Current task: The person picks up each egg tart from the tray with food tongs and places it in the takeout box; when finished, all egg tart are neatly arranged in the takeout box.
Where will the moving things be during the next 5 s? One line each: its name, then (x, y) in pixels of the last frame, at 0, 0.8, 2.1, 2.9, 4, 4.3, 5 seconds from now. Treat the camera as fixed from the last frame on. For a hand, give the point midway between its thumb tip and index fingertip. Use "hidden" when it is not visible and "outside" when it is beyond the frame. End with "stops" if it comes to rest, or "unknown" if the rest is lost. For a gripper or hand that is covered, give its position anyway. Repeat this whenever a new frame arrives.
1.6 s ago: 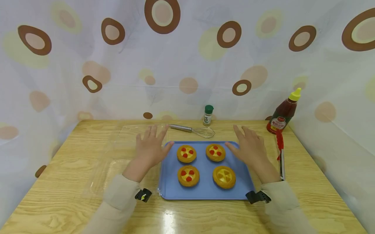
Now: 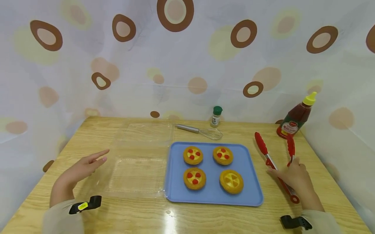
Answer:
red-tipped metal tongs: (280, 164) (282, 161) (262, 143) (230, 156) (218, 155) stops
right hand: (283, 162) (283, 162) (267, 148) (241, 158) (227, 155) stops

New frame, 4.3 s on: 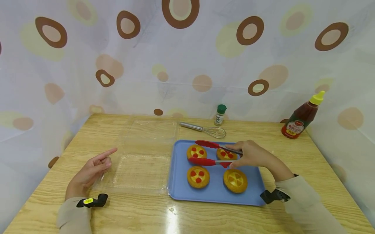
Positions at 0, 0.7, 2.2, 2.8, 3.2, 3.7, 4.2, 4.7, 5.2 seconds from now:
red-tipped metal tongs: (223, 155) (224, 156) (176, 155) (154, 159) (150, 159) (148, 159) (150, 161) (157, 158) (174, 155)
egg tart with red berries: (196, 153) (197, 154) (148, 155) (130, 160) stops
right hand: (230, 155) (230, 157) (187, 154) (164, 157) (159, 158) (158, 158) (161, 160) (169, 157) (187, 155)

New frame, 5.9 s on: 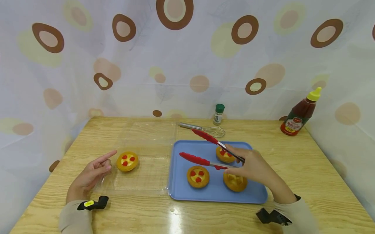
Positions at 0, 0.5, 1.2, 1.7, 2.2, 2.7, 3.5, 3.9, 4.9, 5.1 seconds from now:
red-tipped metal tongs: (217, 155) (243, 159) (250, 157) (246, 156) (247, 158) (246, 158) (239, 153) (221, 149) (178, 157) (175, 157)
egg tart with red berries: (225, 154) (225, 154) (225, 154) (225, 154) (225, 154) (225, 152) (215, 148) (197, 146) (157, 158) (155, 159)
right hand: (227, 157) (252, 161) (261, 158) (257, 157) (257, 158) (257, 159) (249, 154) (233, 151) (190, 156) (187, 156)

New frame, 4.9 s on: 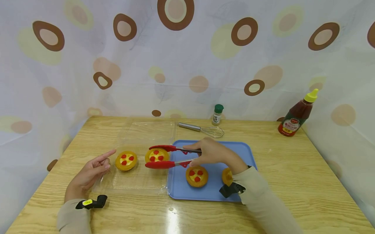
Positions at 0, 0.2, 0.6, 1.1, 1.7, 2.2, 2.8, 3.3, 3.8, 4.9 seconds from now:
red-tipped metal tongs: (178, 157) (174, 157) (171, 157) (169, 156) (169, 158) (172, 160) (185, 163) (204, 168) (219, 174) (223, 175)
right hand: (190, 156) (186, 156) (182, 156) (180, 155) (179, 156) (184, 158) (199, 162) (217, 168) (230, 172) (234, 173)

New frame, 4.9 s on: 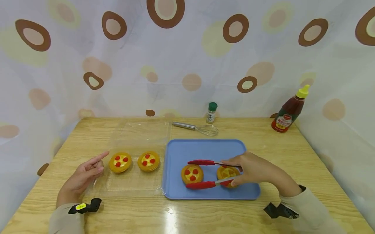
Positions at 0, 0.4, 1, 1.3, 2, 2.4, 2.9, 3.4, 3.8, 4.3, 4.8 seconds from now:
red-tipped metal tongs: (217, 173) (217, 173) (222, 164) (217, 159) (179, 166) (165, 167) (151, 169) (145, 169) (143, 170) (140, 171) (139, 171)
egg tart with red berries: (192, 175) (192, 174) (194, 163) (188, 157) (150, 167) (135, 172) (125, 175) (120, 175) (117, 177) stops
right hand: (228, 171) (228, 172) (233, 164) (228, 160) (193, 166) (178, 165) (165, 166) (159, 166) (156, 167) (153, 168) (153, 167)

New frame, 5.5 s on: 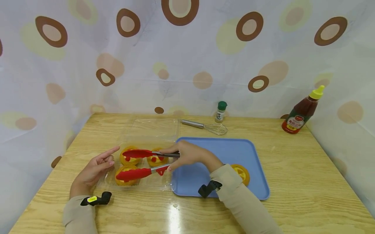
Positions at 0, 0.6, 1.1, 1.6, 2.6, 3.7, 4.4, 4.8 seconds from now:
red-tipped metal tongs: (154, 162) (171, 162) (198, 165) (225, 170) (264, 179) (266, 182) (256, 169) (224, 163)
egg tart with yellow fruit: (240, 175) (240, 175) (240, 175) (240, 175) (240, 175) (242, 177) (231, 165) (197, 163)
right hand: (169, 159) (186, 159) (211, 164) (237, 168) (274, 180) (277, 183) (266, 170) (236, 163)

